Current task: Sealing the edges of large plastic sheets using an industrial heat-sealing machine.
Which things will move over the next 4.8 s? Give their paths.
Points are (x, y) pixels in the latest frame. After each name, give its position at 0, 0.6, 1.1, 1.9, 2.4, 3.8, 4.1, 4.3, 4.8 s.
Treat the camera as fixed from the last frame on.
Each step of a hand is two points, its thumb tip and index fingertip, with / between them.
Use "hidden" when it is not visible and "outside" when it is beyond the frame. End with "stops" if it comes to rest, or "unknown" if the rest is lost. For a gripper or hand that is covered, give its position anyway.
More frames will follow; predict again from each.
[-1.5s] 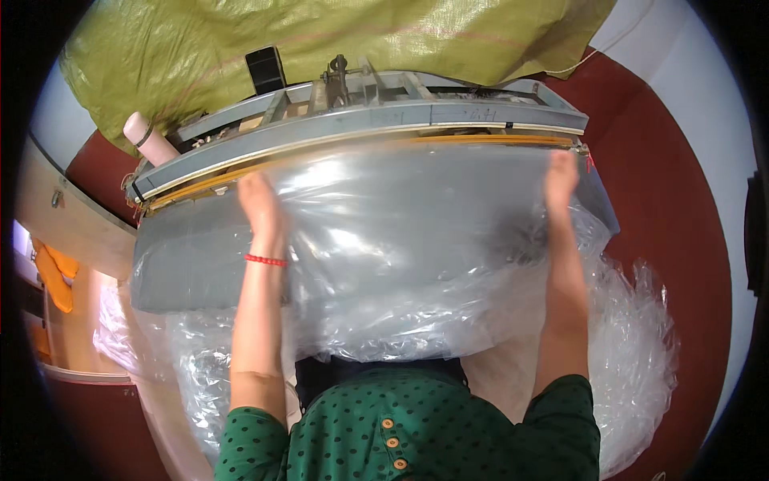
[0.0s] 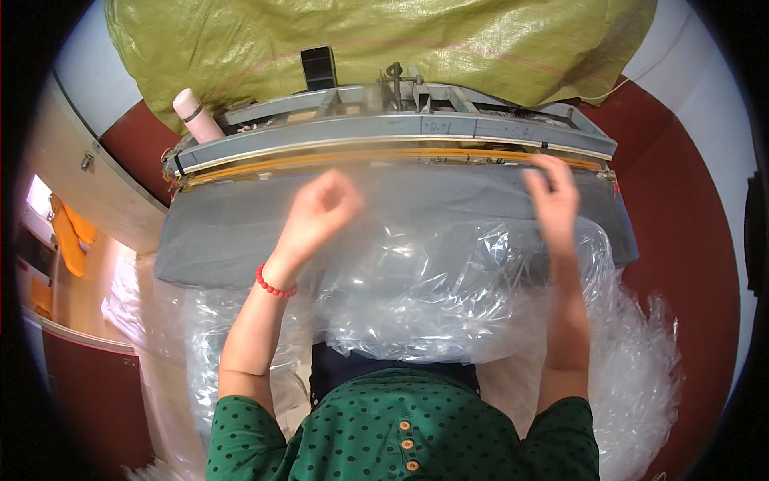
large clear plastic sheet: (433, 277) (370, 294) (380, 292) (309, 274) (370, 271) (442, 287) (428, 285) (407, 310) (371, 281)
left hand: (361, 200)/(350, 201) (330, 210)/(313, 220) (241, 324)/(244, 324) (74, 215)/(65, 220) (186, 218)/(177, 216) (467, 345)/(480, 340) (452, 375)/(463, 370) (279, 343)/(293, 333) (246, 252)/(247, 217)
right hand: (531, 175)/(535, 161) (339, 216)/(330, 210) (543, 168)/(540, 166) (627, 211)/(624, 216) (633, 225)/(635, 228) (627, 212)/(624, 217) (618, 211)/(617, 215) (617, 211)/(617, 213) (625, 215)/(624, 220)

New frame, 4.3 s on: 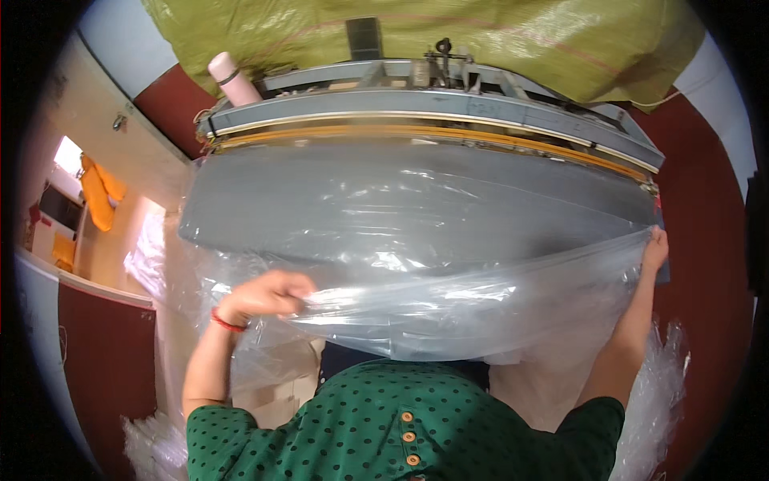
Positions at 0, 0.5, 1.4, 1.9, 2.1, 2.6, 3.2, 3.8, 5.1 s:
large clear plastic sheet: (433, 295) (401, 259) (414, 254) (452, 239) (452, 232) (456, 228) (383, 228) (416, 268) (426, 252)
left hand: (296, 312)/(312, 303) (274, 216)/(279, 180) (306, 166)/(304, 158) (268, 135)/(273, 142) (258, 139)/(261, 145) (253, 139)/(254, 145) (215, 160)/(211, 158) (260, 284)/(268, 274) (317, 192)/(310, 163)
right hand: (656, 228)/(655, 231) (663, 234)/(661, 239) (690, 255)/(687, 249) (666, 207)/(667, 209) (635, 181)/(633, 184) (642, 179)/(640, 183) (439, 133)/(443, 125) (627, 229)/(629, 233) (633, 236)/(635, 242)

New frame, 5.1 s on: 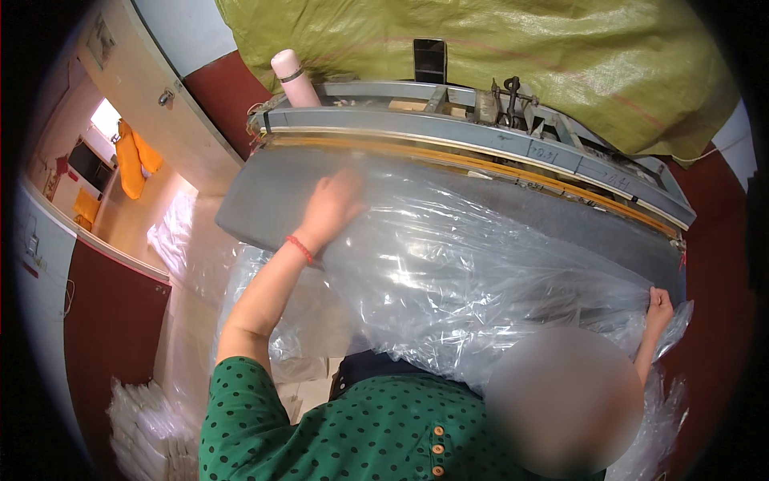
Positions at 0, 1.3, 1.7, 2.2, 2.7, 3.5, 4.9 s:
large clear plastic sheet: (463, 283) (475, 264) (475, 260) (481, 270) (448, 305) (397, 269) (412, 262)
left hand: (364, 209)/(361, 178) (313, 139)/(314, 144) (300, 144)/(300, 145) (323, 191)/(315, 187) (404, 228)/(404, 210) (424, 245)/(419, 213) (265, 190)/(243, 169)
right hand: (655, 288)/(656, 294) (643, 218)/(641, 223) (650, 219)/(652, 221) (651, 260)/(650, 267) (592, 316)/(598, 317) (447, 159)/(440, 167) (680, 282)/(681, 289)

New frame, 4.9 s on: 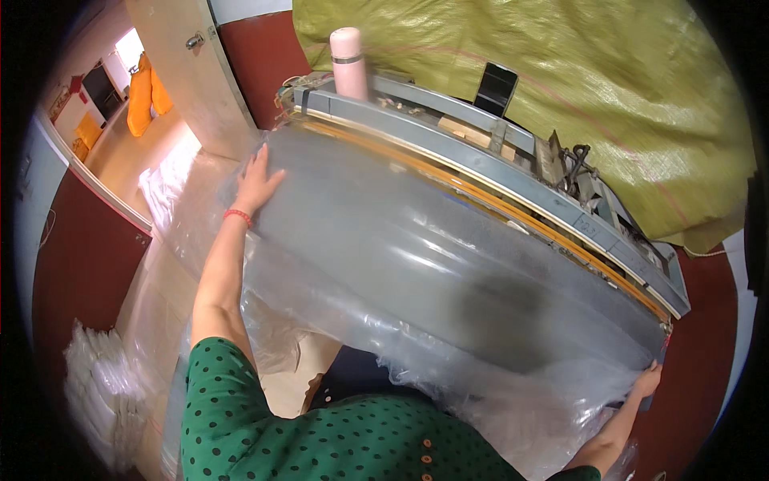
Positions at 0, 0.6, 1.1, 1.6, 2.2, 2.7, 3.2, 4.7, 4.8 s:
large clear plastic sheet: (427, 295) (370, 295) (319, 306) (225, 327) (302, 333) (196, 292) (339, 302) (539, 367) (541, 368)
left hand: (281, 175)/(262, 145) (206, 188)/(212, 184) (179, 275)/(181, 276) (246, 345)/(236, 344) (280, 315)/(272, 290) unknown
right hand: (658, 360)/(657, 366) (672, 355)/(672, 362) (654, 284)/(655, 282) (276, 353)/(260, 317) (679, 324)/(651, 312) (654, 185)/(660, 165) (553, 295)/(547, 277) (637, 345)/(638, 350) (639, 349)/(640, 354)

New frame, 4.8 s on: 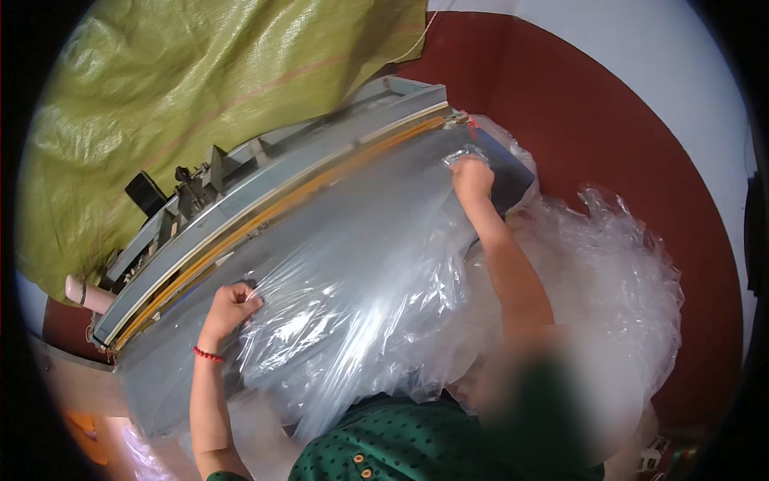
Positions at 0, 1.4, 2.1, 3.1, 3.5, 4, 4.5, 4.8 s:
large clear plastic sheet: (367, 301) (261, 354) (279, 346) (289, 313) (284, 327) (239, 364) (296, 367) (290, 366)
left hand: (261, 302)/(255, 308) (143, 377)/(129, 370) (176, 323)/(169, 321) (134, 327)/(137, 330) (134, 330)/(135, 329) (137, 382)/(134, 381) (217, 399)/(186, 376) (202, 386)/(176, 369)
right hand: (449, 167)/(457, 168) (485, 146)/(493, 147) (530, 142)/(525, 143) (422, 128)/(426, 129) (424, 124)/(427, 125) (266, 258)/(273, 255) (476, 168)/(485, 172) (479, 167)/(488, 172)

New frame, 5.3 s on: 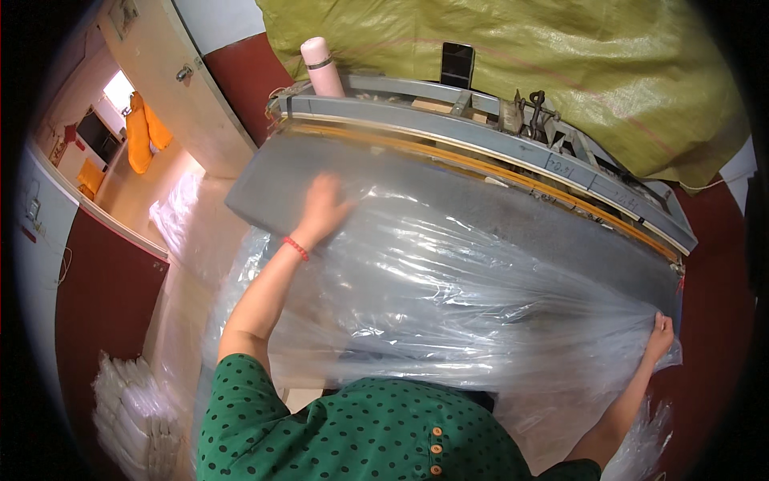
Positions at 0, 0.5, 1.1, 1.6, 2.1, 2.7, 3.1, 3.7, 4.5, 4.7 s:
large clear plastic sheet: (445, 295) (444, 293) (443, 295) (444, 301) (443, 297) (489, 276) (488, 267) (485, 283) (461, 298) (412, 269)
left hand: (346, 195)/(340, 184) (361, 224)/(358, 198) (363, 217)/(356, 193) (359, 222)/(358, 208) (352, 190)/(346, 185) (333, 131)/(334, 136) (320, 131)/(319, 136) (313, 159)/(314, 157) (265, 254)/(273, 246) (213, 222)/(211, 212)
right hand: (661, 313)/(661, 320) (660, 313)/(660, 320) (661, 312)/(661, 319) (667, 317)/(665, 325) (667, 316)/(667, 323) (660, 253)/(658, 256) (660, 250)/(660, 253) (683, 313)/(692, 316) (639, 214)/(637, 208) (570, 191)/(573, 189)

